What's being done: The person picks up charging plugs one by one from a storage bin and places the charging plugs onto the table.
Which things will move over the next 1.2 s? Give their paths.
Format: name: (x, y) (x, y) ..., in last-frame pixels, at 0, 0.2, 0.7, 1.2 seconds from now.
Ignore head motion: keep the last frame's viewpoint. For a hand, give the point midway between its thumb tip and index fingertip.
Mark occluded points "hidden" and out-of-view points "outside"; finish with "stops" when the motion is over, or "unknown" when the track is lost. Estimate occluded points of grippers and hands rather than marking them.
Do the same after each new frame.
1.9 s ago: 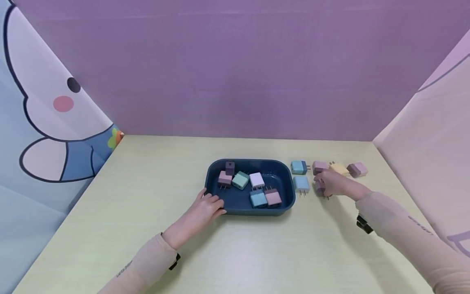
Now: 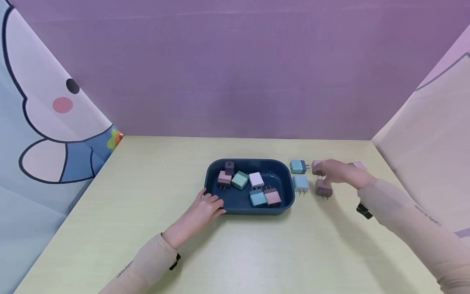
right hand: (317, 181) (316, 177) (305, 169) (290, 165)

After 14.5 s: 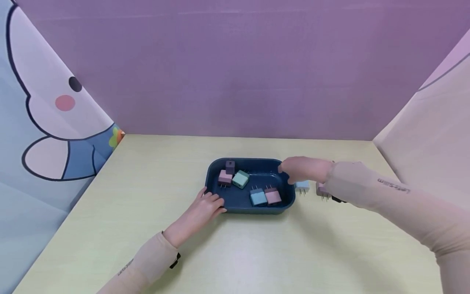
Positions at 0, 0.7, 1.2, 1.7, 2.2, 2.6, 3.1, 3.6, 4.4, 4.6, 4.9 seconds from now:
pink and mauve charging plug: (272, 196) (272, 196) (273, 197) (271, 197) (272, 197) (273, 193) (277, 184) (287, 175) (312, 171) (319, 170) (329, 170)
right hand: (283, 178) (271, 193) (267, 197) (267, 198) (270, 198) (272, 193) (274, 184) (286, 175) (312, 172) (321, 171) (329, 171)

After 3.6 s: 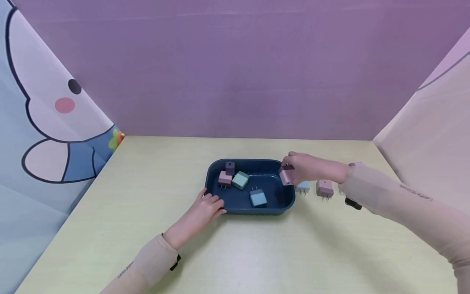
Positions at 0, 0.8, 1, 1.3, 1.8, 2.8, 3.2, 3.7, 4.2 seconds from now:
pink and mauve charging plug: (287, 176) (311, 171) (319, 171) (328, 171) (343, 172) (365, 178) (367, 183) (365, 187) (365, 188)
right hand: (286, 175) (312, 172) (320, 171) (329, 171) (341, 172) (363, 177) (367, 182) (366, 186) (366, 187)

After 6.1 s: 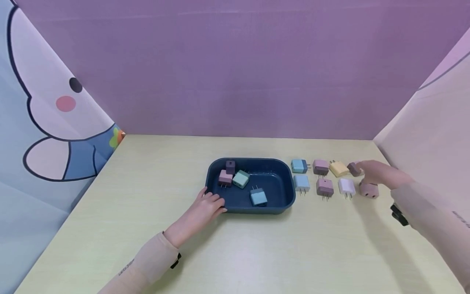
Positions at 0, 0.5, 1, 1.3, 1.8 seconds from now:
right hand: (358, 177) (346, 170) (321, 164) (309, 160) (292, 160)

